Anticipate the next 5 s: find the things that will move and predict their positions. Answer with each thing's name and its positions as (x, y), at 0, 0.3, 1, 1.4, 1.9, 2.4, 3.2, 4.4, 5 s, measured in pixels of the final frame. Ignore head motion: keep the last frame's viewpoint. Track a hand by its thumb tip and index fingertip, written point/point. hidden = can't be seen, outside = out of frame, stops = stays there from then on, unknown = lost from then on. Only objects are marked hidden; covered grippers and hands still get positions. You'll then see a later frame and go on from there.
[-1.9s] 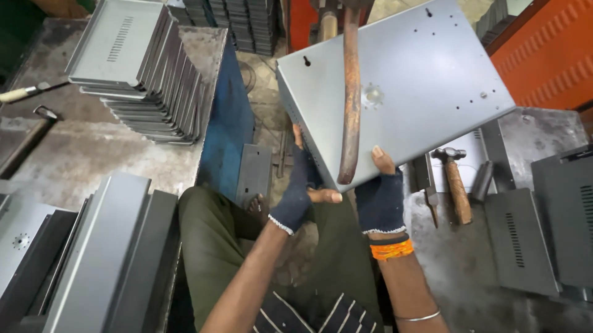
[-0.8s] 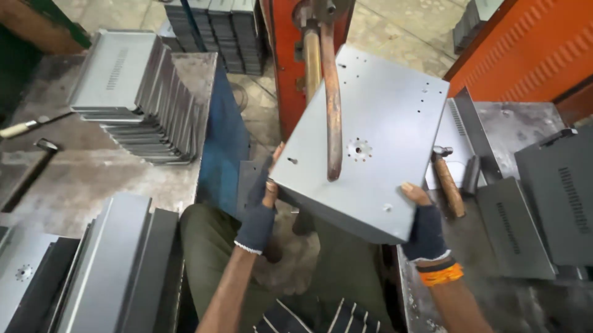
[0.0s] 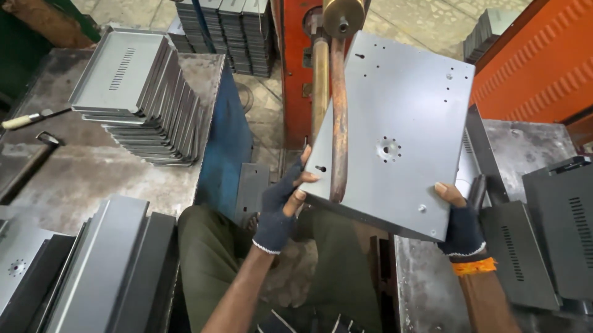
grey sheet-metal enclosure: (391, 139) (389, 143) (387, 146) (389, 143) (392, 137) (388, 135) (381, 134) (300, 126) (395, 140)
left hand: (302, 187)/(313, 181) (303, 188)/(311, 169) (306, 188)/(314, 174) (300, 184)/(309, 171) (303, 193)/(308, 181) (322, 203)/(322, 180) (309, 205)/(304, 175) (226, 187)/(233, 190) (322, 216)/(310, 185)
right hand: (440, 186)/(420, 179) (438, 190)/(419, 183) (428, 193)/(421, 173) (435, 190)/(424, 175) (436, 187)/(419, 176) (445, 165)/(424, 157) (438, 169)/(425, 166) (349, 165)/(345, 156) (444, 176)/(430, 164)

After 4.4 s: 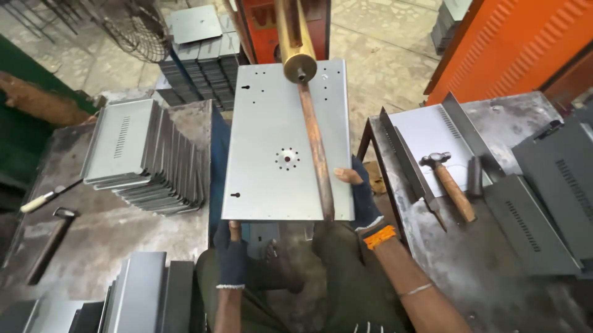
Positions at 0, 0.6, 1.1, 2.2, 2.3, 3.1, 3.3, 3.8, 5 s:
grey sheet-metal enclosure: (289, 143) (378, 137) (374, 143) (409, 174) (411, 176) (414, 165) (398, 157) (405, 175) (244, 188)
left hand: (233, 215)/(240, 216) (327, 222)/(309, 195) (322, 209)/(287, 196) (327, 217)/(312, 170) (329, 219)/(315, 174) (332, 211)/(316, 174) (325, 194)/(306, 163) (266, 196)/(308, 177) (301, 173)/(288, 184)
right hand: (343, 169)/(338, 161) (432, 160)/(418, 151) (420, 177)/(409, 172) (357, 161)/(375, 174) (358, 163)/(380, 176) (360, 160)/(379, 174) (348, 144)/(367, 155) (353, 163)/(374, 174) (333, 223)/(340, 180)

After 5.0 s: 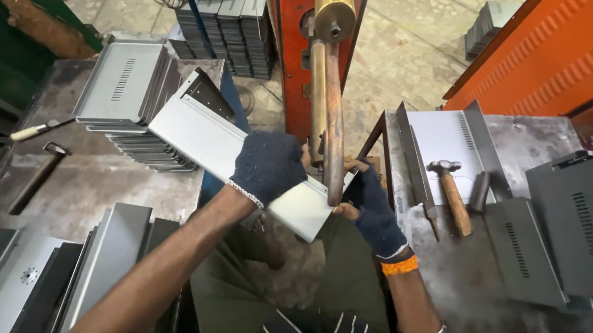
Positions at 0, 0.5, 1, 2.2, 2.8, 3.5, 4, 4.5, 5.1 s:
grey sheet-metal enclosure: (246, 157) (248, 155) (249, 149) (260, 173) outside hidden hidden hidden hidden
flat metal file: (424, 194) (424, 194) (424, 194) (424, 194) (424, 194) (424, 194) (424, 194) (420, 175) (350, 204)
left hand: (308, 153)/(292, 161) (308, 158)/(293, 162) (311, 152)/(299, 153) (318, 168)/(303, 174) outside outside (458, 329)/(454, 319) (330, 263)/(330, 267) (308, 132)/(321, 125)
right hand: (331, 209)/(346, 167) (336, 204)/(346, 167) (349, 179)/(351, 153) (385, 181)/(355, 170) outside/(587, 239) unknown

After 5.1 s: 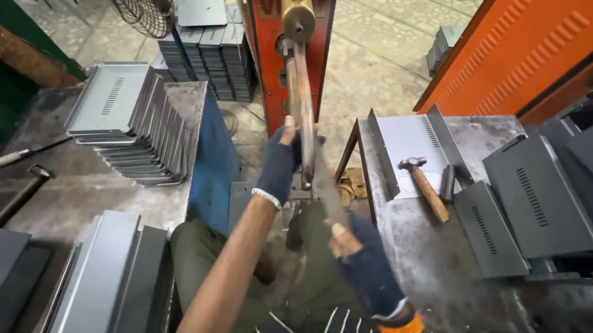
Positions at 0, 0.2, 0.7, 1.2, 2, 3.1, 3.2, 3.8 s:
grey sheet-metal enclosure body: (102, 273) (102, 273) (102, 273) (102, 273) (102, 273) (68, 295) (46, 302) (113, 171)
flat metal file: (326, 185) (316, 184) (317, 197) (304, 174) (410, 195) (359, 211) stops
left hand: (286, 124)/(298, 120) (300, 129)/(312, 129) (305, 131)/(323, 132) (298, 125)/(314, 121) (288, 176)/(289, 164) (125, 301)/(34, 294) (112, 308)/(50, 285) (160, 235)/(77, 228)
right hand: (347, 225)/(341, 221) (330, 232)/(318, 229) (325, 244)/(311, 247) (314, 229)/(302, 235) (401, 215)/(395, 218) (216, 278)/(205, 263) (173, 294)/(153, 273) (195, 238)/(243, 171)

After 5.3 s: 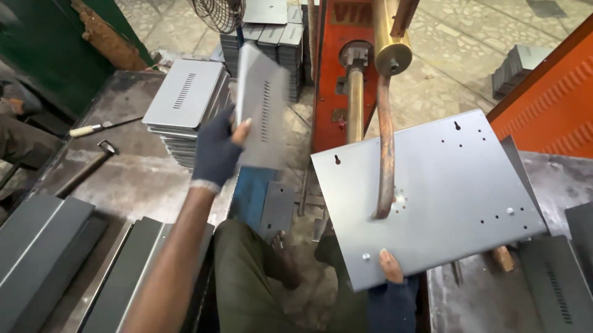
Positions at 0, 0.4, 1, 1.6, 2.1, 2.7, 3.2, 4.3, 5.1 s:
grey sheet-metal enclosure body: (426, 196) (426, 200) (427, 202) (420, 187) (433, 150) (437, 148) (430, 172) (421, 148) (412, 180)
small vented metal panel: (262, 109) (290, 234) (324, 227) (331, 200) (338, 174) (340, 173) (336, 207) (332, 188) (362, 249)
left hand: (250, 137)/(242, 132) (299, 260)/(300, 257) (312, 231)/(337, 242) (344, 263)/(316, 206) (369, 242)/(328, 168) (368, 242)/(331, 168) (329, 220)/(323, 186) (333, 171)/(307, 152) (307, 191)/(299, 192)
right hand: (380, 328)/(378, 312) (379, 271)/(379, 256) (394, 273)/(387, 258) (389, 256)/(385, 241) (401, 209)/(398, 195) (401, 212)/(396, 197) (408, 236)/(411, 222) (398, 212)/(399, 201) (443, 242)/(432, 222)

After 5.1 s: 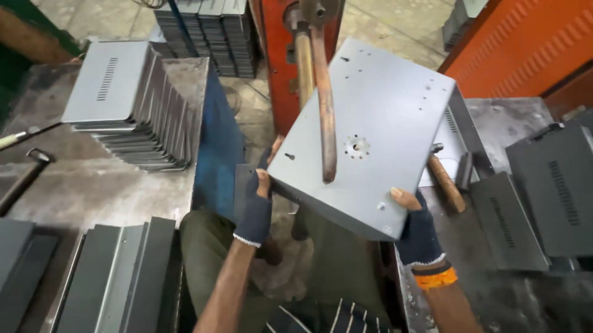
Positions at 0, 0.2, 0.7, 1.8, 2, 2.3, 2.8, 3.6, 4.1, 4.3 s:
grey sheet-metal enclosure body: (366, 139) (370, 141) (383, 127) (381, 112) (380, 128) (355, 113) (327, 113) (307, 115) (348, 159) (354, 159)
small vented metal panel: (329, 215) (345, 219) (358, 208) (372, 208) (375, 208) (351, 197) (325, 195) (287, 192) (312, 213) (310, 219)
left hand: (265, 167)/(259, 170) (278, 180)/(291, 153) (292, 182)/(310, 164) (321, 196)/(316, 165) (320, 201)/(311, 167) (302, 193)/(284, 163) (264, 190)/(253, 167) (242, 183)/(236, 166) (302, 199)/(285, 177) (306, 218)/(284, 178)
right hand: (401, 194)/(390, 177) (415, 189)/(404, 176) (428, 180)/(414, 172) (434, 154)/(416, 138) (420, 157)/(403, 140) (402, 158)/(386, 146) (378, 160)/(365, 146) (355, 165)/(349, 149) (376, 183)/(366, 178) (377, 186)/(367, 181)

